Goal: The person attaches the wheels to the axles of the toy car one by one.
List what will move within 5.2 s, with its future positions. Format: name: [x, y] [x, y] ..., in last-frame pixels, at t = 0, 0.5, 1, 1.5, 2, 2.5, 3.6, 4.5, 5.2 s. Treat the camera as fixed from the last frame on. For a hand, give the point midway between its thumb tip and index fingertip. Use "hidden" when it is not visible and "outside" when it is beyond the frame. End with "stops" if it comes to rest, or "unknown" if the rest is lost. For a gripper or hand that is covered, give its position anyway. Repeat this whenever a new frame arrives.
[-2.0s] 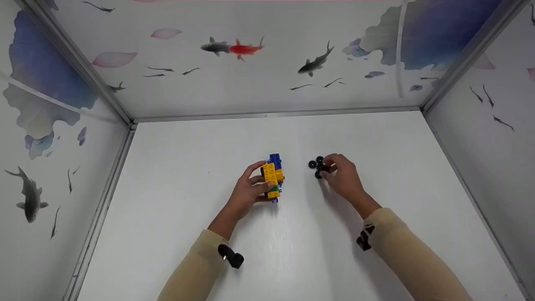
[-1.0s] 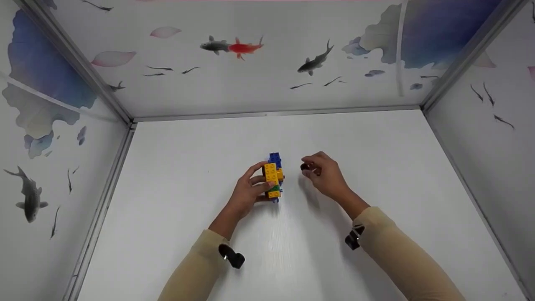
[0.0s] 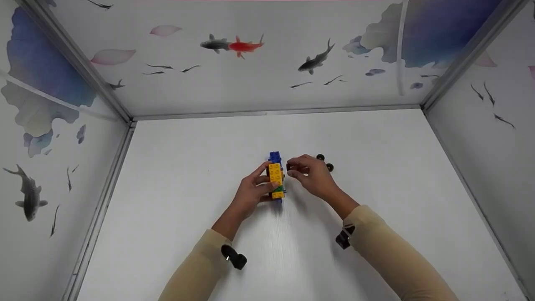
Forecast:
right hand: [291, 169] [288, 170] [289, 171] [288, 172] [288, 172] [287, 172] [286, 173] [321, 171] [331, 172]

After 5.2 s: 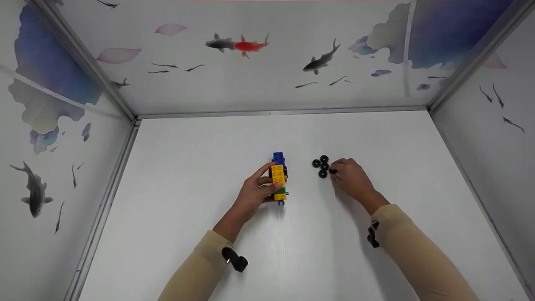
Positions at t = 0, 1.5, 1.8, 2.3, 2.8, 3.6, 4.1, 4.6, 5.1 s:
black toy wheel: [334, 171] [332, 168] [326, 167] [316, 170] [307, 175] [298, 182] [295, 185] stops
right hand: [335, 174] [333, 171] [326, 170] [317, 173] [309, 177] [299, 185] [296, 188] stops

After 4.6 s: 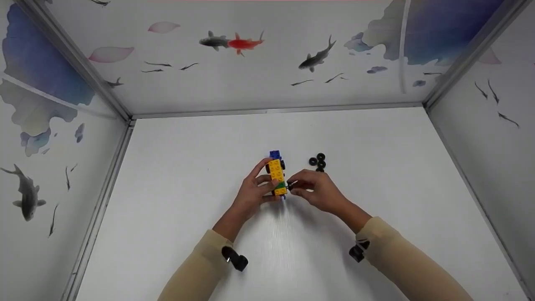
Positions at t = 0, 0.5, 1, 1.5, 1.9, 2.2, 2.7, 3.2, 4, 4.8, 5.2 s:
yellow and green brick car: [278, 177] [278, 177] [279, 177] [280, 177] [279, 176] [279, 175] [279, 177] [276, 177] [254, 170] [243, 168] [243, 168]
black toy wheel: [283, 165] [284, 165] [284, 164] [286, 164] [285, 162] [285, 163] [284, 165] [282, 166] [260, 160] [249, 160] [250, 160]
black toy wheel: [291, 186] [291, 186] [290, 186] [291, 185] [290, 184] [290, 184] [288, 186] [285, 187] [264, 180] [249, 177] [250, 176]
left hand: [278, 170] [279, 171] [279, 170] [281, 169] [279, 168] [279, 168] [281, 170] [282, 175] [263, 171] [250, 169] [256, 168]

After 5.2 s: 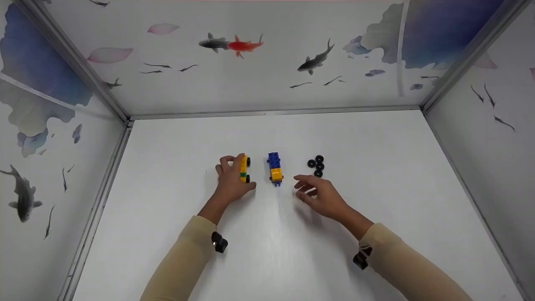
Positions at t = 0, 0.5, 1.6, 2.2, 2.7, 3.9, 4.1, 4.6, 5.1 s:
blue and yellow brick car: [275, 168] [275, 168] [281, 167] [279, 169] [273, 171] [281, 172] [282, 174] [284, 176] [286, 177]
left hand: [255, 170] [274, 166] [289, 173] stops
right hand: [298, 187] [304, 185] [314, 183] [317, 181] [321, 179] [319, 178] [319, 181] [321, 183] [320, 178]

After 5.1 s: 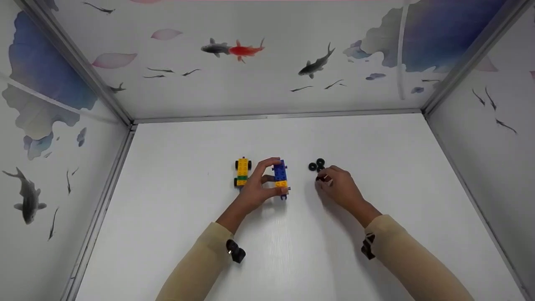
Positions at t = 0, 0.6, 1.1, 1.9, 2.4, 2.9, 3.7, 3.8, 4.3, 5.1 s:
black toy wheel: [319, 178] [317, 178] [313, 177] [303, 167] [295, 167] [295, 167] [294, 169] [294, 169] [293, 168] [288, 166]
right hand: [321, 181] [318, 181] [314, 180] [304, 169] [297, 168] [298, 170] [296, 171] [297, 171] [296, 170] [307, 167]

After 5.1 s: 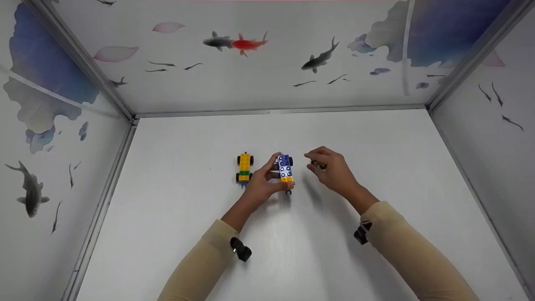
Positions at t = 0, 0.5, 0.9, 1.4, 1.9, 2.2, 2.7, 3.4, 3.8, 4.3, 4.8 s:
black toy wheel: [323, 158] [323, 158] [322, 157] [332, 164] [335, 166] [334, 165] [322, 164] [309, 169] [303, 173] [299, 177] [298, 180]
right hand: [309, 163] [328, 162] [329, 162] [335, 168] [338, 168] [335, 166] [322, 166] [310, 172] [304, 176] [301, 181] [300, 183]

